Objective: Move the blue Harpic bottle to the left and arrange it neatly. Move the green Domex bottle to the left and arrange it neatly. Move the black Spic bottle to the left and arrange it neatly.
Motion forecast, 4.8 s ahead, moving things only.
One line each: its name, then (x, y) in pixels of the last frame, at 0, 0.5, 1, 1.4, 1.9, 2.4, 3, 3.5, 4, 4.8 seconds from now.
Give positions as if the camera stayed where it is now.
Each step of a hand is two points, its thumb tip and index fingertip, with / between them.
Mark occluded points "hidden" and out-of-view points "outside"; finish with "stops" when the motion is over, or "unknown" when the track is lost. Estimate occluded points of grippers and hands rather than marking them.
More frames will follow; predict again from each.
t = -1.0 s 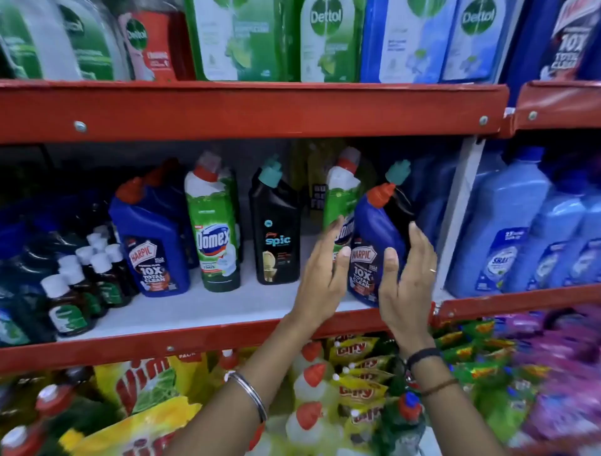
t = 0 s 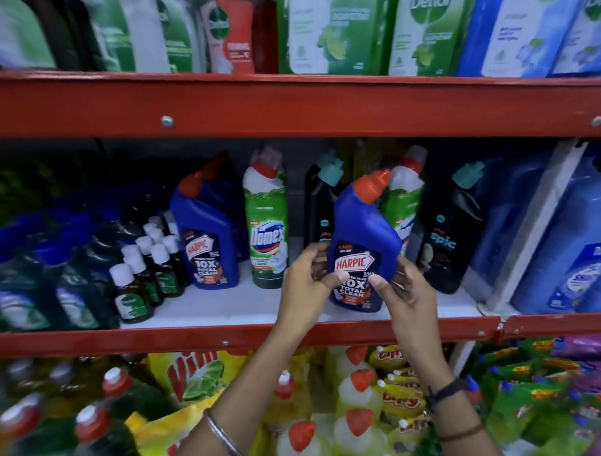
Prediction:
blue Harpic bottle: (362, 246) (224, 252) (191, 258) stops
green Domex bottle: (402, 202) (402, 202) (402, 202) (402, 202) (402, 202) (398, 215) (372, 225) (273, 234) (264, 235) (263, 237)
left hand: (344, 274)/(339, 245) (210, 277)/(199, 250) (178, 282)/(169, 252) (200, 271)/(182, 242) (385, 260)/(384, 240) (385, 259)/(379, 229) (360, 266)/(342, 231) (263, 274)/(243, 240) (251, 280)/(236, 244) (403, 258)/(406, 231)
right hand: (371, 275)/(381, 251) (237, 277)/(250, 252) (203, 279)/(221, 257) (258, 268)/(258, 262) (422, 248)/(419, 238) (405, 251)/(405, 232) (376, 259)/(384, 239) (282, 265)/(294, 243) (271, 268)/(282, 246) (440, 270)/(476, 248)

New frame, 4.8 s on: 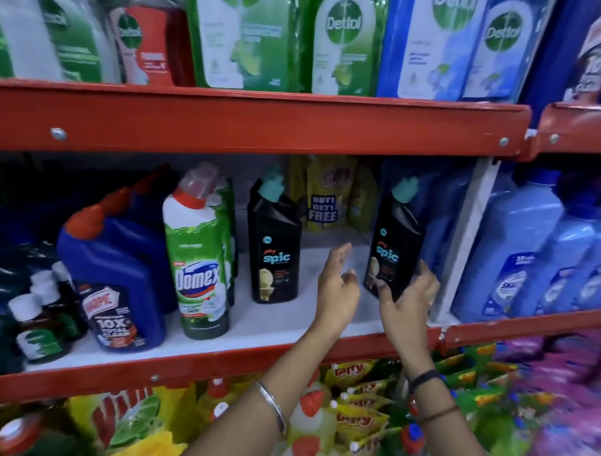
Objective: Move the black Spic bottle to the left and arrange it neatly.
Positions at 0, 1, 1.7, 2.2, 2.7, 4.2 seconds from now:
black Spic bottle: (394, 244) (351, 251) (277, 267) stops
left hand: (348, 273)/(351, 245) (332, 277)/(328, 252) (260, 296)/(255, 268) (251, 296)/(242, 264) (247, 297)/(236, 265) (9, 319)/(48, 270)
right hand: (384, 284)/(417, 261) (357, 281)/(370, 258) (285, 294)/(294, 268) (310, 279)/(296, 269) (315, 292)/(307, 274) (96, 331)/(155, 283)

